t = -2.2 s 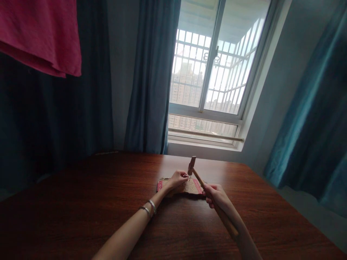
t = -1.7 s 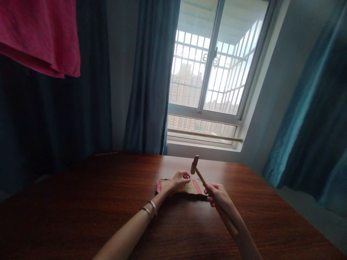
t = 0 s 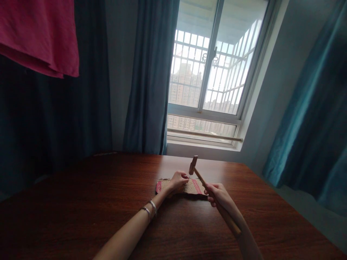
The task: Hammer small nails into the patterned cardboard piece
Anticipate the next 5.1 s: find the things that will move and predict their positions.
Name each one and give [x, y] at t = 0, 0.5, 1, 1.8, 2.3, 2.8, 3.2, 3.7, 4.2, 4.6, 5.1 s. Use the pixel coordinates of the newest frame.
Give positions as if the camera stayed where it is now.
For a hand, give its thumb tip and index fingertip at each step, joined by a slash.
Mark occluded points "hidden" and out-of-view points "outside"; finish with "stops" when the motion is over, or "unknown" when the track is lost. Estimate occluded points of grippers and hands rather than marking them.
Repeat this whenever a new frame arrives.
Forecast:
wooden-handled hammer: [206, 186] [206, 187] [205, 188] [213, 190] [213, 192] stops
small metal nail: hidden hidden hidden hidden [155, 203] [155, 203] [155, 205] [169, 199] [182, 193] [185, 192] [187, 183]
left hand: [188, 180]/[189, 180] [189, 180]/[189, 181] [188, 180]/[189, 180] [188, 180]/[189, 175] [176, 169]/[175, 170] [160, 197]/[156, 198] [157, 204]/[155, 202] [146, 203]/[145, 200] [182, 193]/[180, 196] [185, 190]/[184, 193] [182, 164]/[184, 169]
right hand: [205, 183]/[206, 191] [205, 184]/[205, 191] [204, 184]/[206, 193] [212, 191]/[210, 188] [213, 193]/[211, 190] [213, 196]/[211, 192] [213, 196]/[212, 194] [213, 189]/[214, 190] [186, 194]/[182, 195] [185, 194]/[184, 191] [193, 176]/[193, 175]

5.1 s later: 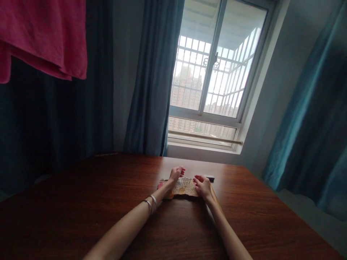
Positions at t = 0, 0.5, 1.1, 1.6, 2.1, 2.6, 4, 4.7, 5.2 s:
left hand: [183, 166]/[185, 171] [189, 172]/[189, 177] [190, 178]/[192, 178] [191, 182]/[192, 179] stops
right hand: [194, 178]/[194, 177] [193, 179]/[191, 178] [192, 180]/[190, 179] [192, 181]/[190, 181] [192, 181]/[190, 182] [192, 181]/[190, 182] [215, 187]/[213, 191] [210, 186]/[208, 188] [210, 185]/[211, 191]

